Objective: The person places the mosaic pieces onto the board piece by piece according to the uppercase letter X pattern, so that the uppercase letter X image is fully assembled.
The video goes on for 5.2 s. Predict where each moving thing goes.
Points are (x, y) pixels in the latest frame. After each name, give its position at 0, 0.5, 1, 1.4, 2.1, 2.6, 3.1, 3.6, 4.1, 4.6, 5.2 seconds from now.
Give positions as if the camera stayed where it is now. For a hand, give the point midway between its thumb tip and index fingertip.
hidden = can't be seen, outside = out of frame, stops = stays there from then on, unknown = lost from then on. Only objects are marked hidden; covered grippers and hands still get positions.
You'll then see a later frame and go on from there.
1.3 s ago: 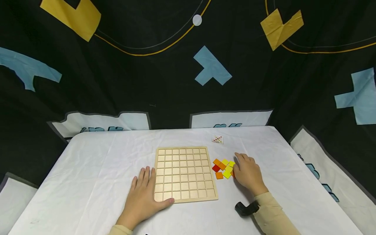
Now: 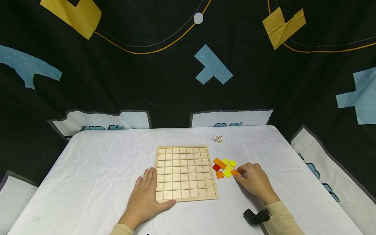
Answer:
orange square tile: (235, 172) (236, 166) (215, 156) (199, 154) stops
orange square tile: (217, 161) (217, 161) (217, 161) (217, 161) (217, 161) (217, 161) (217, 159) (198, 158) (191, 161) stops
right hand: (231, 173) (231, 166) (210, 155) (195, 153) (198, 153) (213, 157) (211, 158) (193, 157) (186, 160) (190, 161) (212, 164)

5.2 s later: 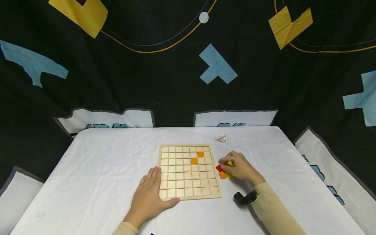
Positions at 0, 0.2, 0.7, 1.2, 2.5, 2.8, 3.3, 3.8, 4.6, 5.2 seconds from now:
red square tile: (219, 168) (220, 168) (209, 164) (188, 167) stops
orange square tile: (226, 165) (226, 165) (226, 165) (226, 165) (226, 165) (225, 164) (212, 164) (187, 174) (179, 176) (180, 176)
right hand: (215, 164) (215, 168) (204, 163) (184, 166) (217, 162) (218, 164) (206, 163) (182, 173) (176, 177) (209, 170)

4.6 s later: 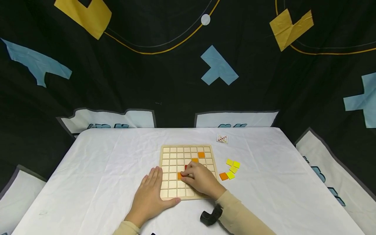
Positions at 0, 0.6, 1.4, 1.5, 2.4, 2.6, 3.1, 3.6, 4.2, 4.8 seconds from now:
orange square tile: (224, 176) (222, 175) (219, 173) (214, 174) (175, 183) stops
yellow square tile: (230, 163) (230, 163) (230, 163) (230, 163) (230, 163) (230, 163) (230, 163) (230, 163) (229, 162) (216, 155)
right hand: (177, 177) (210, 170) (215, 172) (210, 172) (171, 182) (169, 182) (169, 183) (189, 173) (225, 162) (212, 155)

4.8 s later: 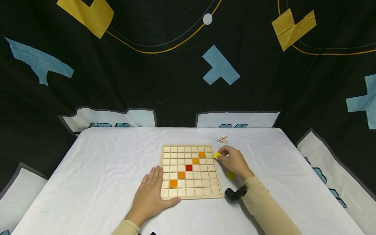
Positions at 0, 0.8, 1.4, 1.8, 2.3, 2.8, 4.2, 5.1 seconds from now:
yellow square tile: (217, 155) (178, 152) (174, 154) stops
yellow square tile: (237, 165) (237, 165) (237, 165) (237, 165) (237, 165) hidden (213, 158) (181, 160)
right hand: (213, 155) (175, 151) (170, 154) (171, 156) (184, 154) (216, 158) (208, 157) (175, 159)

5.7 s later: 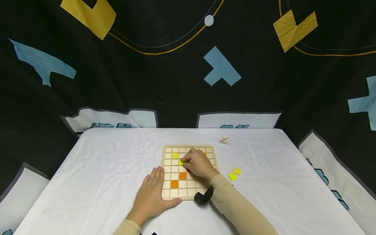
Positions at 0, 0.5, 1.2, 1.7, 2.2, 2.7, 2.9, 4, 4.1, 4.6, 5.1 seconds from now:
yellow square tile: (237, 172) (237, 172) (237, 171) (236, 171) (232, 164) (205, 171) (201, 173) (198, 176) stops
right hand: (177, 163) (187, 165) (227, 164) (233, 170) (229, 163) (202, 169) (197, 172) (199, 177) (204, 175) (228, 176) (223, 175)

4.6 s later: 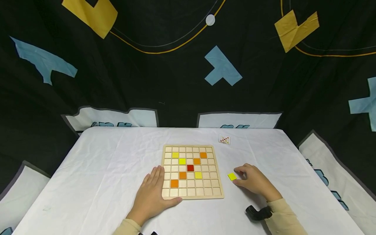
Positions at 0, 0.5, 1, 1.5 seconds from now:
yellow square tile: (232, 176) (229, 175) (210, 180) (207, 183)
right hand: (228, 175) (223, 175) (205, 179) (202, 182)

